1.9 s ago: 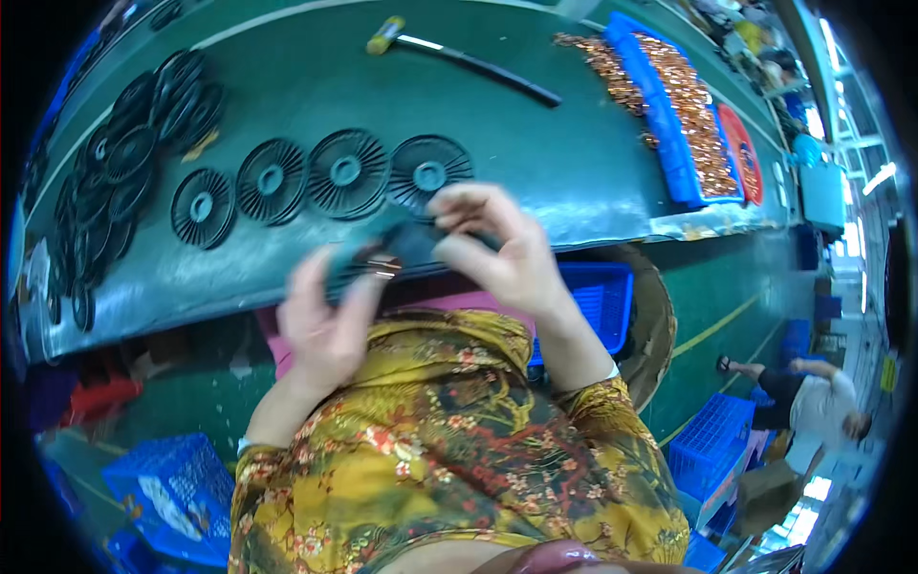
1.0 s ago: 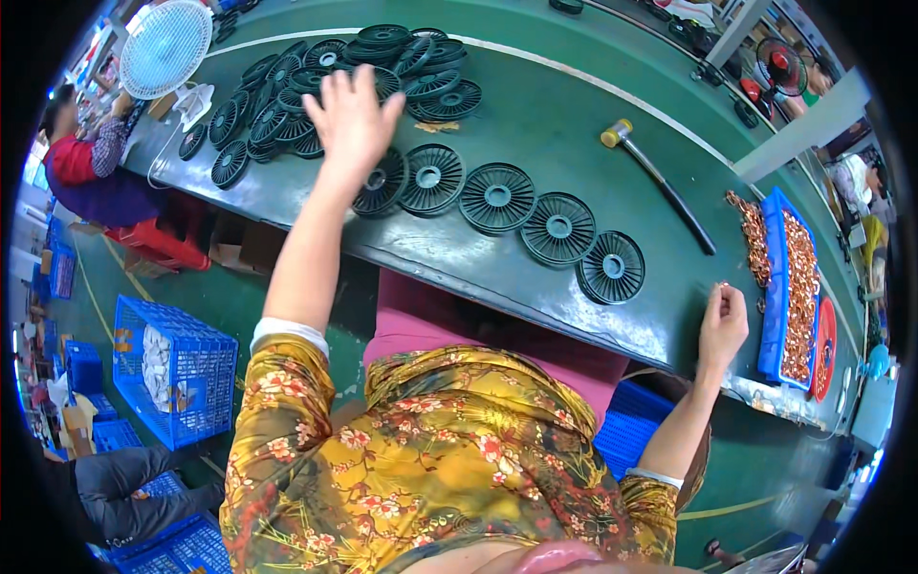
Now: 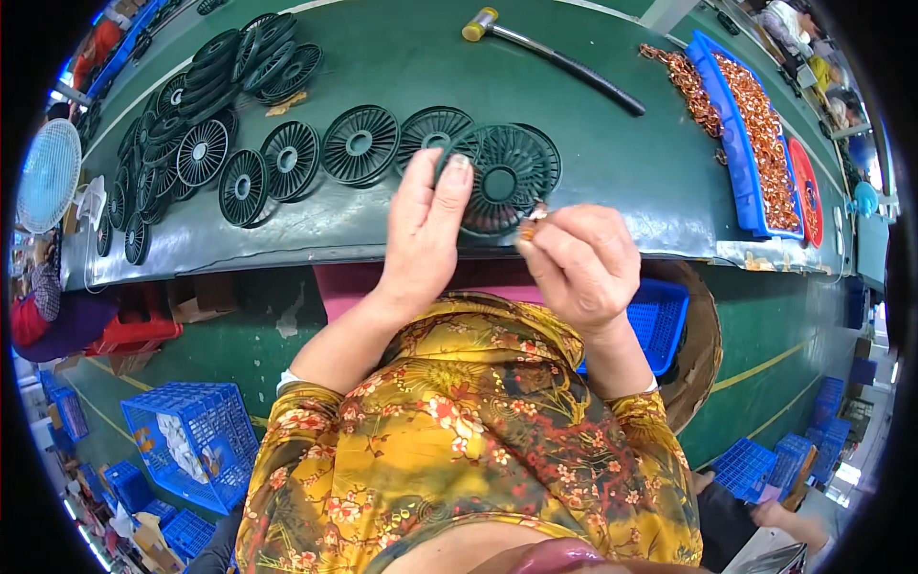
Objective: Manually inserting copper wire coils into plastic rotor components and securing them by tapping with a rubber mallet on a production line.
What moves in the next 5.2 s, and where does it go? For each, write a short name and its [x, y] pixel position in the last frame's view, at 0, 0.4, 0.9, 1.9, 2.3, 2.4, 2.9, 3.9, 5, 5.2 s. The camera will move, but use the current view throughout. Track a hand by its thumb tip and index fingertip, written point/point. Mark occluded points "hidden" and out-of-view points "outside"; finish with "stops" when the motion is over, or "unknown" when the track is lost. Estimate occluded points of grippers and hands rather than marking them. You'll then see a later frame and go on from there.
yellow-headed mallet: [552, 56] [552, 56] [552, 56] [552, 56] [582, 69] [627, 83] [686, 241] [608, 231] [629, 212] [643, 221]
dark green spoked plastic disc: [535, 158] [535, 158] [535, 158] [535, 158] [535, 158] [535, 158] [535, 158] [564, 159] hidden hidden
dark green spoked plastic disc: [498, 181] [480, 173] [535, 234] [631, 213] [617, 184] [614, 170] [617, 163] [657, 143] stops
copper ring: [532, 222] [518, 230] [502, 238] hidden hidden hidden hidden hidden hidden hidden
left hand: [459, 162]/[467, 161] [449, 174]/[440, 146] [493, 175]/[494, 136] [606, 254]/[632, 218] [617, 221]/[640, 197] [619, 209]/[633, 182] [620, 201]/[615, 108] [554, 202]/[563, 89] [553, 158]/[566, 110] [577, 132]/[582, 106]
right hand: [526, 234]/[543, 228] [487, 197]/[505, 201] [537, 248]/[546, 234] [638, 153]/[632, 133] [606, 96]/[612, 95] [645, 116]/[642, 122] [693, 287]/[694, 257] [642, 284]/[642, 244] [636, 260]/[624, 239] [648, 274]/[639, 247]

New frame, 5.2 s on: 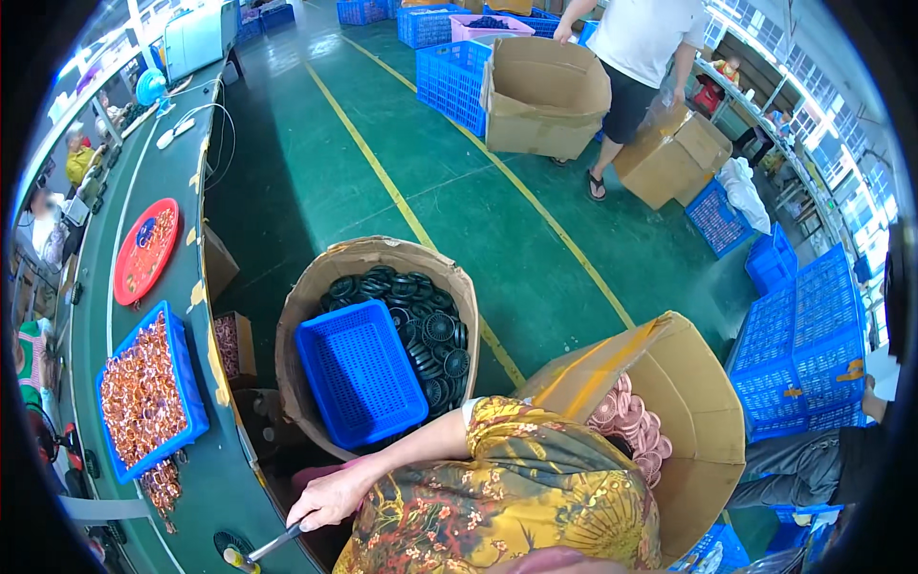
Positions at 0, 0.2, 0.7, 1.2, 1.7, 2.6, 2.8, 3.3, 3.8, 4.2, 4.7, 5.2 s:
yellow-headed mallet: [283, 540] [282, 525] [304, 551] [291, 562] [264, 566] outside outside outside outside outside outside outside
right hand: [308, 528]/[298, 531] [312, 518]/[296, 519] [328, 540]/[316, 542] [318, 551]/[306, 547] [288, 533]/[276, 526] outside outside outside outside outside outside outside

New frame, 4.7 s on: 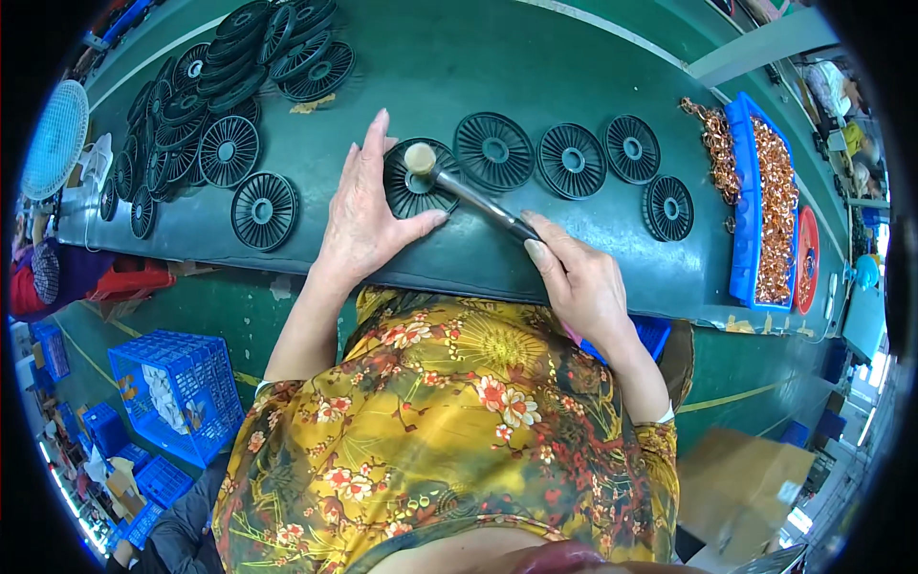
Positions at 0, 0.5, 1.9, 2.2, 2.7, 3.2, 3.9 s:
yellow-headed mallet: [492, 211] [479, 235] [632, 223] [579, 83] [592, 62] [601, 91] [601, 91]
dark green spoked plastic disc: [420, 181] [426, 174] [426, 174] [502, 0] outside stops
dark green spoked plastic disc: [493, 151] [493, 151] [493, 151] [629, 30] outside outside hidden
dark green spoked plastic disc: [572, 159] [572, 159] [572, 159] [597, 57] outside stops
dark green spoked plastic disc: [633, 149] [633, 149] [633, 149] [628, 59] outside stops
dark green spoked plastic disc: [264, 211] [264, 211] [489, 197] [474, 78] outside stops
dark green spoked plastic disc: [668, 208] [668, 208] [679, 200] [657, 82] outside stops
left hand: [435, 216]/[377, 112] [331, 205]/[273, 151] [466, 254]/[495, 180] [525, 99]/[526, 51] [486, 35]/outside [397, 70]/[368, 40] [377, 87]/[372, 65]
right hand: [533, 249]/[532, 213] [525, 266]/[521, 234] [628, 254]/[649, 254] [584, 122]/[607, 118] [605, 90]/[621, 94] [686, 130]/[691, 136] [595, 183]/[604, 178]

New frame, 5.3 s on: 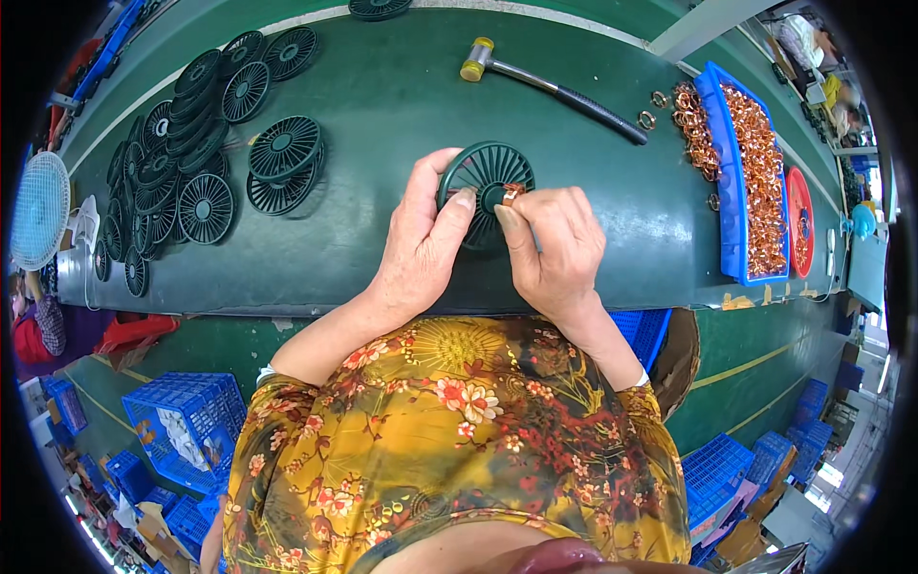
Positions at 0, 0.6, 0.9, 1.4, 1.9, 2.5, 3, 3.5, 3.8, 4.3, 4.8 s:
dark green spoked plastic disc: [488, 194] [503, 226] [506, 218] [502, 208] [506, 200] [493, 193] stops
dark green spoked plastic disc: [284, 146] [284, 146] [284, 146] [284, 146] [284, 146] [284, 146] [287, 139] [326, 149] [444, 172] [478, 186] [494, 233]
copper ring: [512, 194] [508, 226] [516, 224] [517, 213] [514, 205] hidden hidden hidden hidden hidden hidden
copper ring: hidden hidden hidden hidden hidden hidden hidden [654, 153] [582, 182] [542, 211] [498, 243]
left hand: [465, 192]/[463, 163] [480, 217]/[494, 187] [489, 207]/[499, 182] [482, 205]/[481, 185] [488, 214]/[484, 173] [482, 236]/[510, 194] [298, 145]/[251, 124] [328, 165]/[308, 131] [405, 160]/[425, 155] [467, 208]/[456, 183] [484, 217]/[496, 183]
right hand: [501, 208]/[516, 206] [494, 243]/[505, 208] [506, 243]/[530, 215] [511, 231]/[524, 227] [512, 218]/[531, 192] [641, 112]/[655, 120] [653, 126]/[660, 132] [652, 157]/[659, 158] [573, 204]/[584, 196] [480, 199]/[491, 200] [497, 233]/[489, 207]

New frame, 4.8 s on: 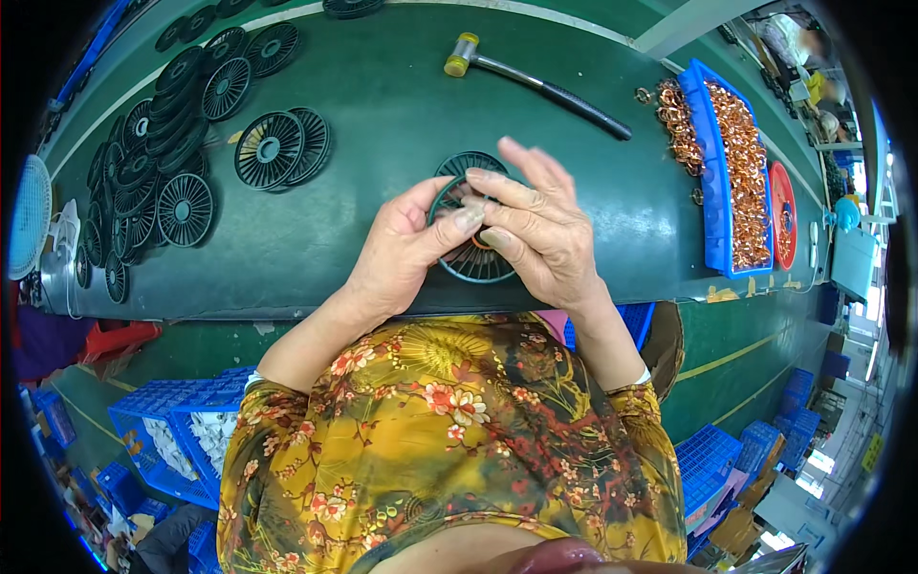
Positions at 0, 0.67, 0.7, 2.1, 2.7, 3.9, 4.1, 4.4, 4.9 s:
dark green spoked plastic disc: [479, 228] [391, 185] [392, 186] [401, 181] stops
dark green spoked plastic disc: [270, 149] [270, 149] [270, 149] [491, 195] [498, 206] [554, 245] [543, 234] [534, 231] [558, 269]
copper ring: hidden hidden hidden [502, 203] [504, 202] [553, 261] [549, 237] [541, 229] [555, 283]
left hand: [470, 212]/[481, 178] [391, 209]/[402, 175] [397, 211]/[408, 179] [464, 176]/[473, 168] [488, 210]/[482, 175] [549, 256]/[541, 207] [534, 222]/[526, 200] [524, 217]/[518, 201] [558, 270]/[552, 228]
right hand: [483, 229]/[474, 202] [677, 156]/[682, 158] [677, 159]/[682, 161] [498, 225]/[509, 219] [502, 230]/[517, 195] [555, 250]/[575, 203] [542, 256]/[561, 216] [528, 247]/[554, 221] [556, 286]/[563, 258]

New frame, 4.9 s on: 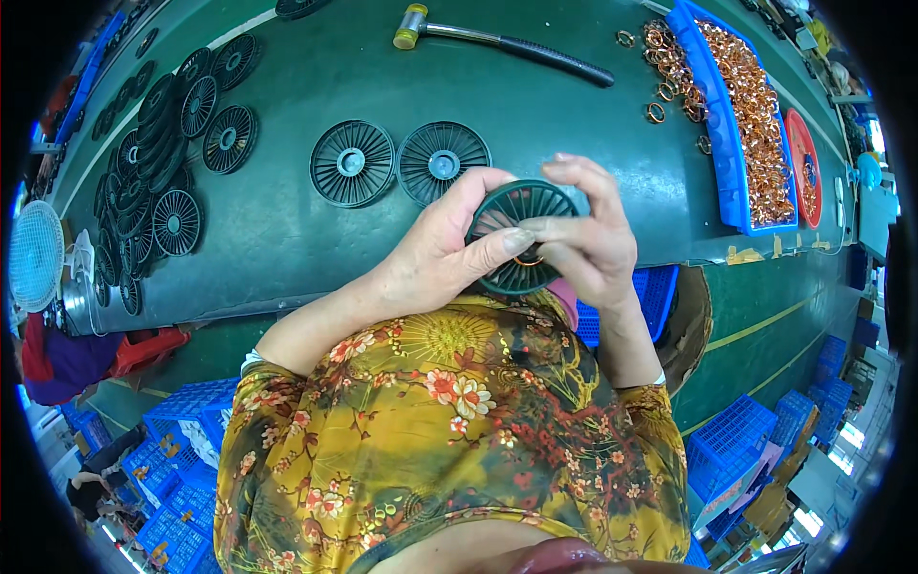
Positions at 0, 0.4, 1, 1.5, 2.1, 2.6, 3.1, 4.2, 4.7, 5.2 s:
dark green spoked plastic disc: [522, 237] [551, 213] [525, 174] stops
dark green spoked plastic disc: [229, 139] [229, 139] [229, 139] [293, 114] [447, 144] [456, 205] [448, 183] [313, 160] stops
dark green spoked plastic disc: [175, 222] [175, 222] [175, 222] [175, 222] [175, 222] [175, 222] [175, 222] [173, 221] [385, 173] [402, 164]
copper ring: [526, 253] [547, 229] hidden hidden hidden hidden hidden hidden hidden hidden
copper ring: hidden hidden [658, 130] [561, 161] [458, 151] [467, 221] [459, 203] hidden hidden hidden
copper ring: hidden hidden hidden hidden hidden hidden hidden [562, 107] [452, 186] [414, 175]
left hand: [525, 237]/[520, 191] [539, 241]/[540, 181] [405, 119]/[387, 59] [265, 124]/[273, 115] [432, 177]/[410, 148] [457, 209]/[456, 150] [439, 206]/[415, 153] [193, 219]/[152, 224] [332, 157]/[370, 159] [383, 168]/[385, 142]
right hand: [530, 256]/[532, 223] [554, 223]/[560, 161] [654, 136]/[656, 139] [541, 181]/[558, 171] [449, 173]/[464, 169] [475, 217]/[463, 178] [491, 172]/[494, 111] [555, 128]/[561, 119] [448, 204]/[456, 187] [416, 194]/[426, 188]

